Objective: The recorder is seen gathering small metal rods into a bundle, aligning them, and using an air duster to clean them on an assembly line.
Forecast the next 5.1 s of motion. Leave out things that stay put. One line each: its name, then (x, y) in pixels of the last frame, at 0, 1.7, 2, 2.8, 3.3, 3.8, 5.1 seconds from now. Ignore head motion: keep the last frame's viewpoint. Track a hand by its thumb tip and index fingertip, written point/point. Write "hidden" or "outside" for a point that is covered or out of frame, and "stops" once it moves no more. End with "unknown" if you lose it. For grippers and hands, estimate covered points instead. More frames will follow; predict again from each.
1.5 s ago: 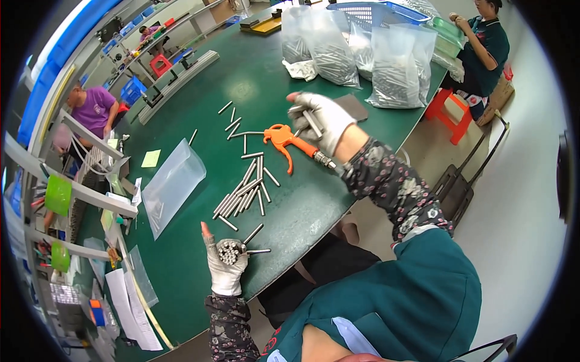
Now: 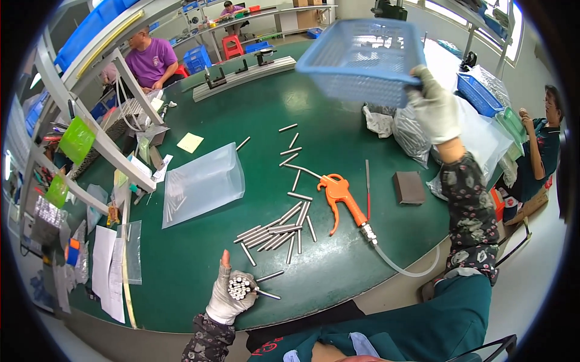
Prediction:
bundle of metal rods: (240, 288) (245, 286) (245, 279) (248, 277) (247, 279) (227, 274) (239, 272)
light blue plastic basket: (361, 62) (330, 100) stops
left hand: (255, 296)/(223, 252) (258, 294)/(229, 248) (261, 289)/(231, 243) (262, 287)/(239, 243) (264, 288)/(238, 247) (243, 276)/(209, 239) (260, 278)/(232, 250)
right hand: (410, 87)/(411, 74) (336, 130)/(333, 123) (288, 292)/(289, 276) (281, 279)/(282, 274) (256, 282)/(258, 269) (259, 266)/(253, 262) (247, 255)/(232, 259)

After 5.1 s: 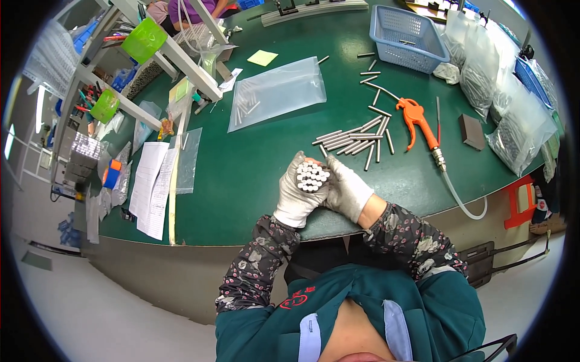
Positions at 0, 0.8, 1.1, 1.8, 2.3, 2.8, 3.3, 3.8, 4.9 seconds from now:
left hand: (332, 186)/(309, 152) (330, 186)/(315, 159) (331, 186)/(317, 159) (324, 180)/(311, 156) (326, 180)/(311, 156) (326, 180)/(313, 156) (324, 184)/(312, 159) (325, 188)/(312, 159) (325, 191)/(315, 162)
right hand: (324, 158)/(305, 163) (324, 167)/(307, 164) (324, 165)/(306, 165) (325, 177)/(323, 162) (325, 176)/(323, 161) (327, 178)/(324, 165) (327, 182)/(323, 168) stops

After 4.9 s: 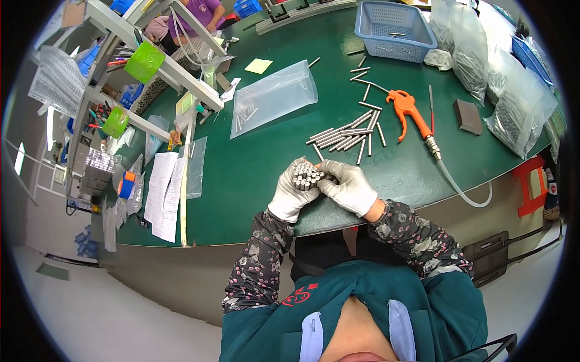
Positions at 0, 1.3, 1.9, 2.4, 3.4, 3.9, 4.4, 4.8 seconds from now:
small metal rod: hidden hidden hidden hidden (311, 156) (400, 20) hidden hidden
right hand: (322, 182)/(318, 169) (323, 176)/(320, 167) (315, 165)/(314, 161) (314, 162)/(306, 153) (308, 165)/(308, 159) (396, 20)/(397, 18) (347, 93)/(341, 86) (311, 158)/(305, 157)

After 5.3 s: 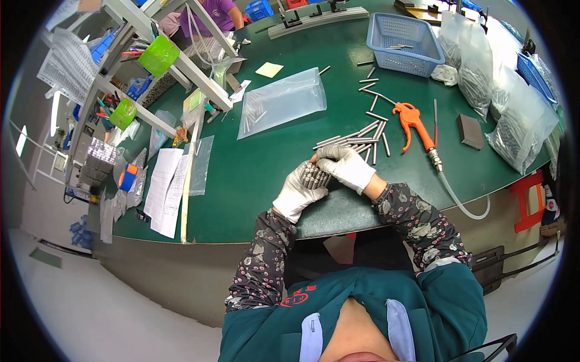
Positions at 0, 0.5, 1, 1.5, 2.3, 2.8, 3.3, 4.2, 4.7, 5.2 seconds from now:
left hand: (328, 193)/(324, 163) (327, 194)/(321, 159) (323, 189)/(311, 162) stops
right hand: (319, 164)/(313, 162) (320, 166)/(313, 163) (324, 168)/(317, 163) (322, 175)/(314, 166) stops

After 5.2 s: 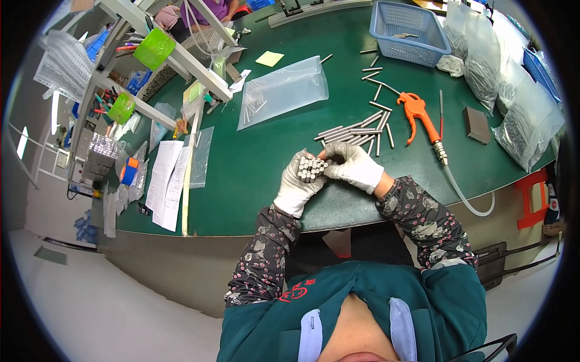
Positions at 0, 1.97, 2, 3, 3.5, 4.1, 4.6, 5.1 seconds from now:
small metal rod: hidden (440, 114) (440, 114) (449, 111) (454, 109) hidden hidden hidden
left hand: (325, 180)/(312, 154) (319, 182)/(307, 157) (320, 183)/(308, 157) (321, 187)/(309, 158) (323, 185)/(312, 159) (319, 175)/(312, 157) (313, 180)/(315, 158) (329, 182)/(328, 163)
right hand: (324, 171)/(318, 159) (364, 133)/(358, 125) (379, 123)/(374, 115) (467, 136)/(468, 129) (459, 121)/(460, 120) (370, 116)/(364, 93) (310, 188)/(292, 152) (318, 195)/(302, 159)

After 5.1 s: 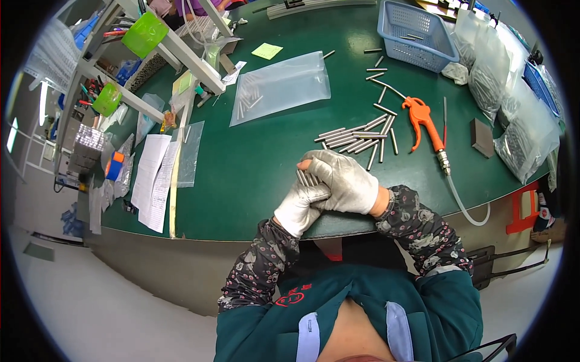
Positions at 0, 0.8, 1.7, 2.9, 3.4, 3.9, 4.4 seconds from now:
left hand: (329, 189)/(328, 168) (292, 157)/(303, 164) (315, 182)/(303, 158) (316, 183)/(303, 158) (320, 183)/(307, 159) (322, 180)/(309, 157) (319, 176)/(310, 158)
right hand: (316, 201)/(302, 164) (315, 182)/(311, 164) (313, 180)/(311, 164) (313, 180)/(310, 165) (315, 177)/(312, 161) (323, 165)/(319, 160) (326, 168)/(323, 162)

